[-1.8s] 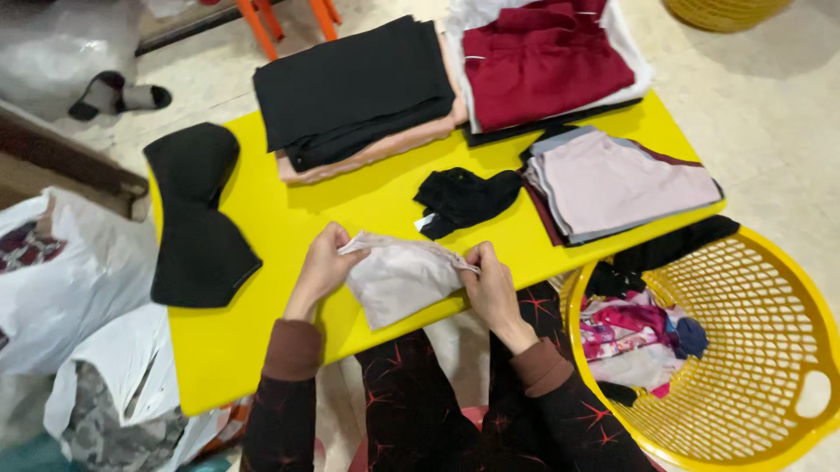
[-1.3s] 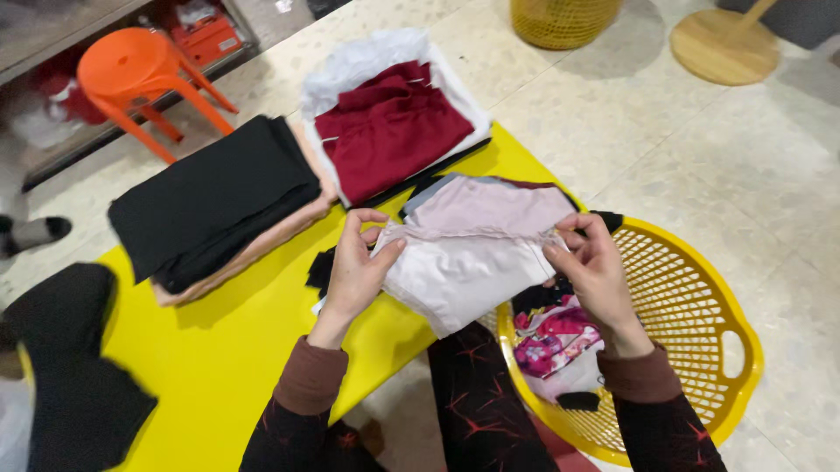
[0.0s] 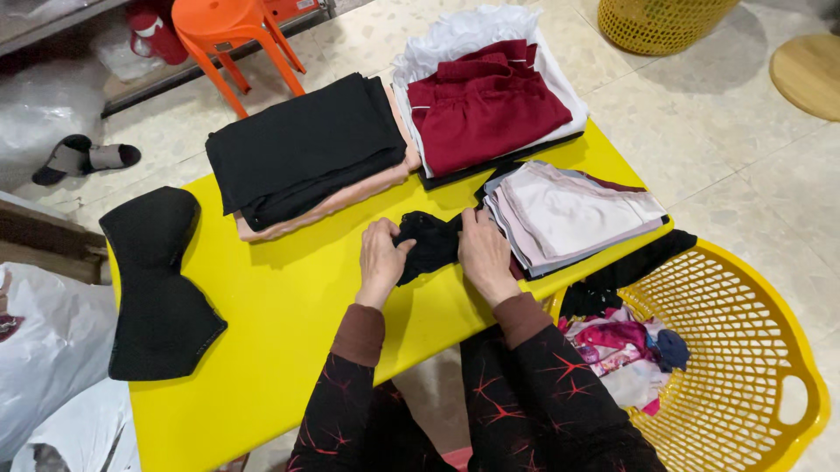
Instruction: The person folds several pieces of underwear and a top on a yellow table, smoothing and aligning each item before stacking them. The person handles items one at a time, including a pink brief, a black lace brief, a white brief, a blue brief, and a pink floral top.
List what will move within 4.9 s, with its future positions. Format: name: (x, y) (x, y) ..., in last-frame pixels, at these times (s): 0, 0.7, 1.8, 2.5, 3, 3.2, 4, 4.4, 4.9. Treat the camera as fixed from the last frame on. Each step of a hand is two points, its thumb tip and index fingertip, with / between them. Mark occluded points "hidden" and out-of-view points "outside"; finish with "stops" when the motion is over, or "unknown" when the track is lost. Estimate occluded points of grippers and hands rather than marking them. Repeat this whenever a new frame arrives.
black lace brief: (429, 244) (570, 208) (571, 191) stops
blue brief: (669, 349) (669, 349) (699, 366) (729, 358) (462, 324) (378, 309) (420, 286) (425, 279) (381, 272)
left hand: (410, 242)/(392, 233) (545, 193)/(535, 175) (671, 392)/(673, 375) (744, 359)/(757, 323) (365, 295)/(354, 294) (278, 359)/(258, 358) (352, 283)/(346, 251) (347, 276)/(334, 267) (272, 263)/(273, 247)
right hand: (459, 232)/(468, 221) (628, 206)/(641, 193) (677, 355)/(693, 357) (739, 371)/(733, 359) (519, 309)/(510, 299) (482, 312)/(481, 300) (392, 367)/(403, 349) (419, 350)/(426, 349) (456, 304)/(458, 288)

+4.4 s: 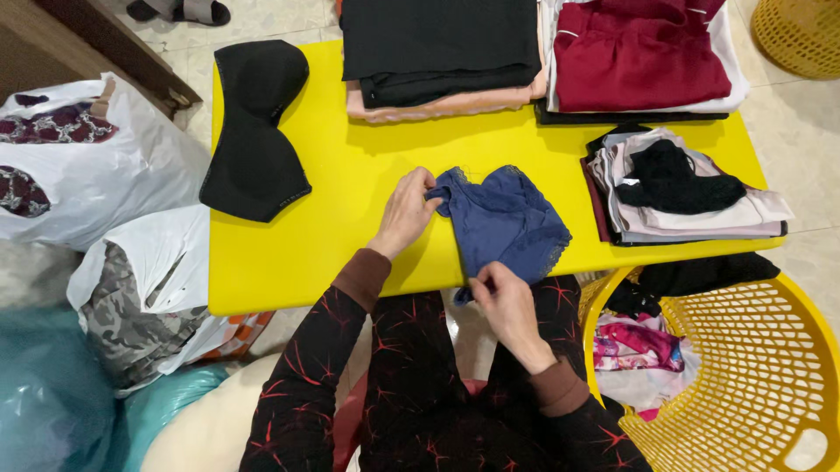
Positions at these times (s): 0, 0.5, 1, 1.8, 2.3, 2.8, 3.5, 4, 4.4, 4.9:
blue brief: (504, 226) (475, 200) (453, 211) (376, 203) (363, 193) (483, 187) (582, 159) (486, 204) (483, 197) (477, 206)
left hand: (435, 199)/(427, 186) (387, 159)/(394, 144) (343, 140)/(353, 146) (293, 147)/(310, 137) (262, 148)/(275, 137) (333, 151)/(329, 148) (444, 100)/(449, 97) (424, 213)/(438, 189) (498, 245)/(500, 211) (497, 271)/(497, 226)
right hand: (478, 287)/(485, 288) (537, 250)/(544, 236) (560, 237)/(566, 224) (511, 197)/(497, 185) (428, 233)/(443, 217) (630, 170)/(629, 166) (665, 252)/(672, 233) (482, 284)/(484, 266) (528, 184)/(517, 183) (531, 179)/(527, 181)

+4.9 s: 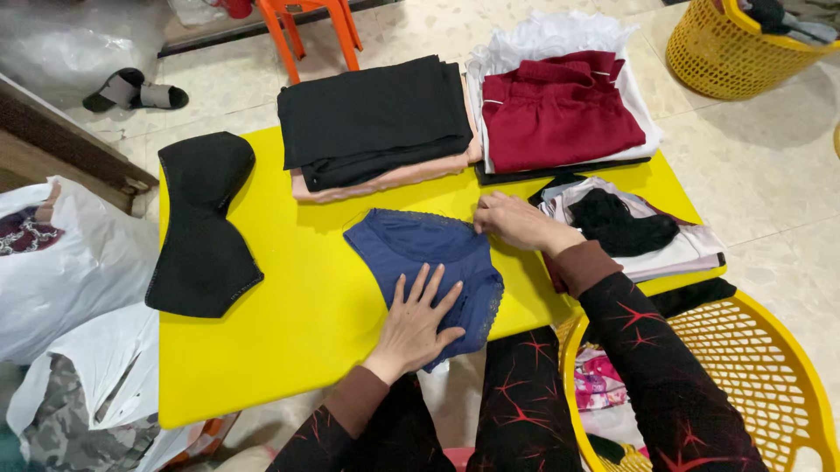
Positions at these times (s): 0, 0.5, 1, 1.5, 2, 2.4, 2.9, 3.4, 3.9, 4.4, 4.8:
blue brief: (436, 262) (442, 267) (435, 259) (443, 287) (446, 274) (448, 274) (439, 272) (456, 266) (449, 268) stops
left hand: (462, 332)/(458, 283) (430, 293)/(416, 245) (430, 362)/(398, 339) (427, 377)/(414, 369) (417, 387)/(435, 351) (436, 383)/(438, 365) (383, 290)/(385, 281) (399, 245)/(388, 228) (434, 313)/(427, 307) (454, 292)/(427, 238) (401, 249)/(368, 226)
right hand: (487, 230)/(483, 232) (500, 266)/(486, 236) (507, 326)/(493, 282) (502, 340)/(494, 284) (497, 336)/(497, 286) (498, 326)/(499, 286) (523, 277)/(511, 266) (518, 256)/(518, 231) (517, 303)/(511, 281) (473, 303)/(469, 257) (545, 286)/(557, 264)

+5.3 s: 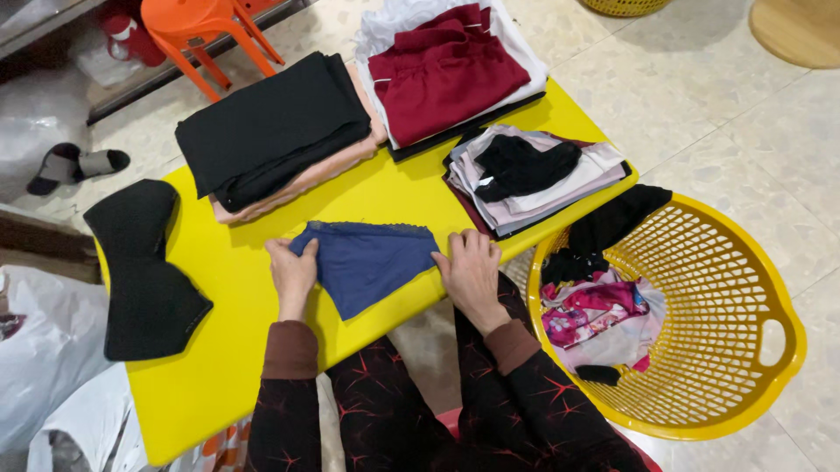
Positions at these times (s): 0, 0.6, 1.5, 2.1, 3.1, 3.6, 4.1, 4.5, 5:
blue brief: (366, 262) (374, 257) (532, 179) (533, 164) (538, 172) stops
pink floral top: (600, 321) (600, 321) (600, 321) (600, 321) (600, 321) (600, 321) (695, 245) (734, 226) (765, 258)
left hand: (312, 240)/(284, 239) (350, 275)/(318, 241) (519, 196)/(478, 145) (525, 171)/(511, 128) (570, 389)/(573, 357) (578, 373)/(570, 358) (585, 368)/(584, 343) (579, 322)/(583, 285) (567, 373)/(578, 353)
right hand: (433, 254)/(450, 240) (430, 260)/(448, 254) (606, 176)/(627, 161) (584, 163)/(586, 135) (592, 320)/(603, 315) (579, 351)/(576, 342) (598, 313)/(601, 323) (605, 325)/(600, 319) (610, 335)/(620, 319)

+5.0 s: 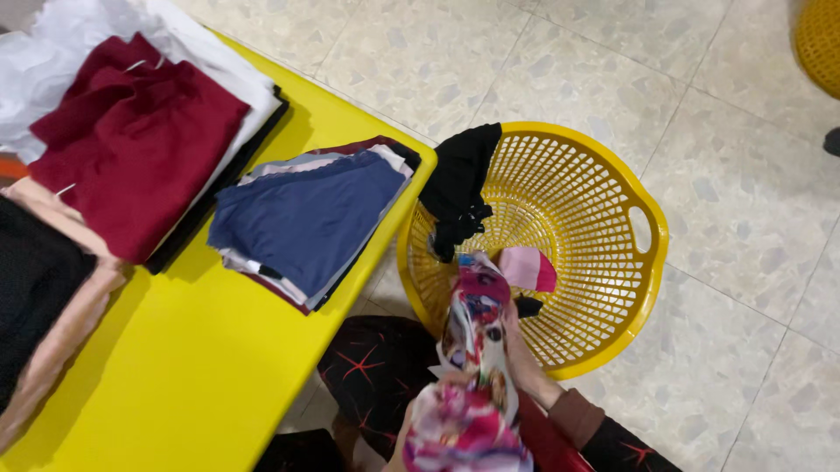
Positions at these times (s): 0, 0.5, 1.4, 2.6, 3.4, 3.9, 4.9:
pink floral top: (470, 374) (270, 453) outside (164, 428) (87, 444) outside outside
left hand: (457, 423)/(462, 383) outside outside outside outside outside outside
right hand: (493, 320)/(497, 292) outside/(316, 463) outside (14, 398)/(58, 382) (45, 354)/(21, 374) outside/(114, 470) (394, 262)/(409, 217)

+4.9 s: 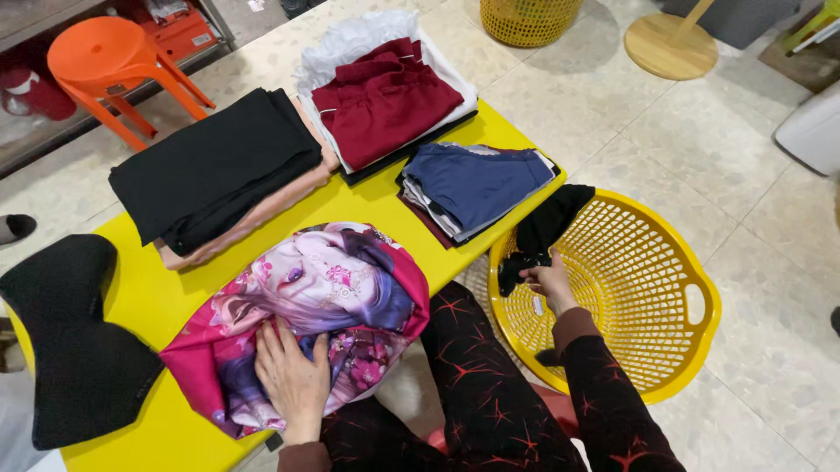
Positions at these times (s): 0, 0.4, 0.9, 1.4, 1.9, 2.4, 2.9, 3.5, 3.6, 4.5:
pink floral top: (308, 319) (308, 319) (305, 325) (302, 332) (306, 341) (304, 339) (305, 332) (293, 343) (286, 346) (279, 335)
left hand: (323, 337)/(275, 318) (303, 348)/(252, 343) (169, 357)/(159, 347) (276, 336)/(271, 329) (213, 299)/(215, 294) (269, 318)/(250, 303) (278, 320)/(263, 290) (208, 306)/(204, 304) (169, 318)/(152, 314) (277, 311)/(262, 310)
right hand: (532, 268)/(550, 244) (485, 267)/(485, 257) (377, 223)/(364, 221) (367, 303)/(363, 275) (402, 264)/(396, 261) (439, 265)/(448, 242) (534, 249)/(545, 242) (332, 269)/(333, 270) (312, 246)/(317, 255) (295, 233)/(292, 235)

